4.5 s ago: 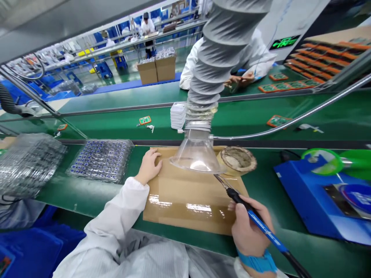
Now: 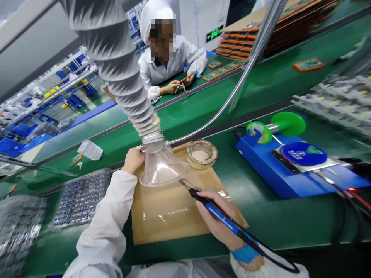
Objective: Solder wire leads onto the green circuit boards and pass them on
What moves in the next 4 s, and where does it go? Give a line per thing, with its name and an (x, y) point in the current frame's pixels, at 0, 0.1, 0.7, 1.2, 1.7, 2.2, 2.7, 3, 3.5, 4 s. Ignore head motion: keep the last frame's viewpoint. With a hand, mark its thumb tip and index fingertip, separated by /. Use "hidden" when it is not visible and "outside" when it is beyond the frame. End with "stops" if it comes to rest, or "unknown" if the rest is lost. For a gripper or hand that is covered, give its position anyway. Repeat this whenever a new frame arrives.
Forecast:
blue and black soldering iron: (216, 211) (214, 212) (200, 212) (182, 218) (183, 219) (185, 216) (190, 214) (204, 214) (200, 219) (201, 221)
green circuit board with orange rim and wire lead: hidden (140, 160) (156, 211) (147, 221) (140, 229) (141, 223) (144, 214) (151, 207) (148, 204) (145, 203)
left hand: (147, 153)/(145, 155) (139, 167)/(139, 169) (149, 208)/(161, 203) (157, 208)/(158, 214) (168, 218)/(165, 227) (166, 212)/(165, 214) (160, 202)/(160, 206) (161, 199)/(162, 205) stops
right hand: (199, 201)/(198, 197) (197, 201)/(197, 197) (183, 204)/(184, 194) (171, 213)/(170, 200) (165, 215)/(168, 204) (166, 211)/(170, 201) (173, 207)/(176, 198) (188, 207)/(188, 204) (185, 213)/(185, 210) (185, 214)/(184, 211)

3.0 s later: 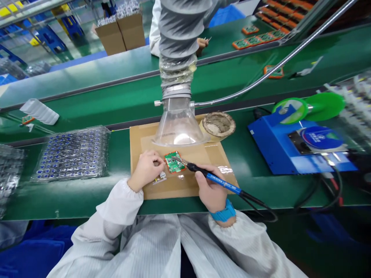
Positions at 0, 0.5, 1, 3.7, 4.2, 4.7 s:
blue and black soldering iron: (212, 177) (205, 181) (207, 183) hidden hidden (204, 159)
green circuit board with orange rim and wire lead: (174, 162) (170, 159) (168, 157) (26, 119) stops
left hand: (163, 163)/(164, 168) (163, 164)/(163, 168) (163, 164)/(162, 168) (144, 142)/(145, 140) (145, 141)/(146, 141) (141, 141)/(144, 140)
right hand: (197, 171)/(196, 168) (189, 176)/(190, 173) (190, 176)/(190, 174) unknown

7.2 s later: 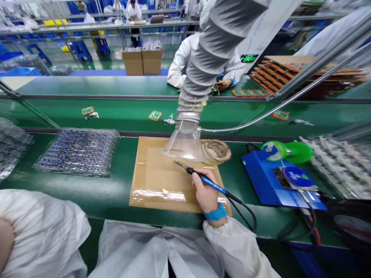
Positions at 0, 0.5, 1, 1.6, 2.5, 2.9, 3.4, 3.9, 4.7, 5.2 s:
blue and black soldering iron: (207, 180) (206, 179) (210, 182) (216, 188) (190, 184) (184, 186) (187, 186) (188, 184) (194, 198) (194, 183)
green circuit board with orange rim and wire lead: (155, 116) (155, 116) (155, 116) (146, 116) (171, 169) (173, 173) (173, 174) (173, 173) (178, 177) (177, 169)
small blue electronic component: hidden hidden hidden hidden hidden hidden hidden (129, 162) (170, 189) (170, 175)
right hand: (193, 172)/(193, 172) (193, 172)/(194, 172) (198, 176)/(198, 175) (202, 180)/(204, 178) (180, 177)/(180, 167) (176, 181)/(176, 170) (177, 179)/(179, 170) (178, 179)/(179, 171) (174, 192)/(180, 183) (178, 176)/(184, 171)

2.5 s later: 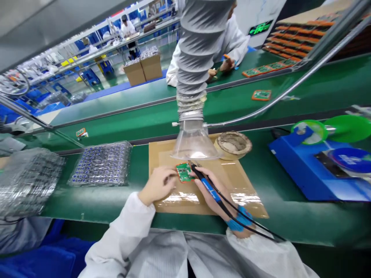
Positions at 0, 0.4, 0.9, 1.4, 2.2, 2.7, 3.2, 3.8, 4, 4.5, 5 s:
blue and black soldering iron: (209, 186) (203, 189) (206, 189) (206, 186) (213, 202) (212, 185) (227, 194) (224, 195) (223, 195) (224, 195) (226, 195)
green circuit board with orange rim and wire lead: (184, 172) (187, 176) (188, 177) (187, 176) (190, 180) (191, 172) stops
small blue electronic component: hidden hidden hidden (142, 170) (186, 194) (185, 179) hidden hidden hidden hidden hidden
left hand: (172, 179)/(178, 178) (137, 169)/(143, 169) (101, 157)/(105, 157) (141, 165)/(140, 167) (191, 201)/(189, 206) (187, 181)/(187, 184) (180, 175)/(179, 179) stops
right hand: (196, 180)/(195, 169) (193, 185)/(192, 173) (194, 183)/(195, 172) (194, 183)/(195, 173) (190, 197)/(195, 187) (194, 180)/(199, 173) (209, 186)/(209, 185) (206, 187)/(207, 185) (206, 186)/(207, 185) (206, 186)/(207, 184) (209, 186)/(210, 185)

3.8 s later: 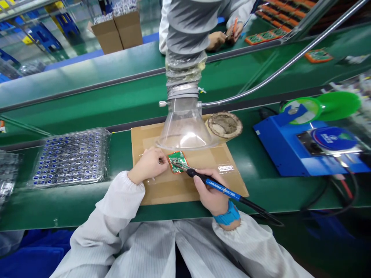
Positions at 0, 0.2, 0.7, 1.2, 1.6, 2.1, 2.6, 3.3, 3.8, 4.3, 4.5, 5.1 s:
blue and black soldering iron: (212, 183) (212, 183) (212, 183) (215, 183) (213, 182) (214, 186) (205, 192) (207, 193) (251, 183) (253, 176) (250, 174) (248, 174)
green circuit board with orange rim and wire lead: (177, 162) (177, 162) (177, 162) (177, 162) (176, 162) (176, 161) (178, 161) (178, 162) (177, 162) (176, 162) (173, 163) (126, 96)
green circuit board with orange rim and wire lead: (299, 45) (299, 45) (299, 45) (299, 45) (299, 45) (299, 45) (299, 45) (299, 45) (299, 45) (299, 45) (299, 45) (113, 93)
left hand: (165, 163)/(165, 167) (165, 163)/(166, 166) (165, 163)/(165, 167) (164, 163)/(165, 167) (166, 163)/(165, 166) (167, 161)/(165, 166) (166, 161)/(163, 167) (167, 162)/(163, 166) (166, 162)/(163, 166) (164, 167)/(164, 168) (162, 165)/(160, 167) (117, 106)/(116, 104)
right hand: (194, 176)/(195, 173) (193, 176)/(195, 174) (194, 176)/(195, 173) (197, 175)/(198, 174) (195, 175)/(196, 174) (197, 178)/(198, 176) (189, 182)/(191, 178) (192, 182)/(193, 179) (228, 170)/(235, 168) (233, 162)/(240, 156) (229, 163)/(237, 157) (229, 166)/(236, 160)

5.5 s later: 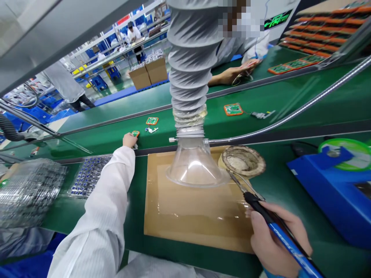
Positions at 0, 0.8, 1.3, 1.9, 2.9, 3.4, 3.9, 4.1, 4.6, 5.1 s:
blue and black soldering iron: (274, 227) (200, 222) (197, 220) (205, 218) (213, 212) (239, 234) (232, 234) stops
green circuit board with orange rim and wire lead: (135, 134) (157, 216) (164, 212) (177, 208) (189, 205) (189, 200) (190, 199) stops
small blue electronic component: hidden hidden hidden (140, 186) (188, 202) hidden hidden hidden hidden hidden
left hand: (136, 140)/(135, 138) (169, 193)/(167, 192) (100, 165)/(105, 165) (142, 179)/(141, 181) (189, 207)/(189, 209) (182, 195)/(180, 199) stops
right hand: (248, 210)/(258, 204) (184, 213)/(186, 198) (187, 213)/(187, 198) (192, 210)/(191, 197) (194, 203)/(200, 195) (222, 221)/(220, 217) (215, 220)/(214, 217) stops

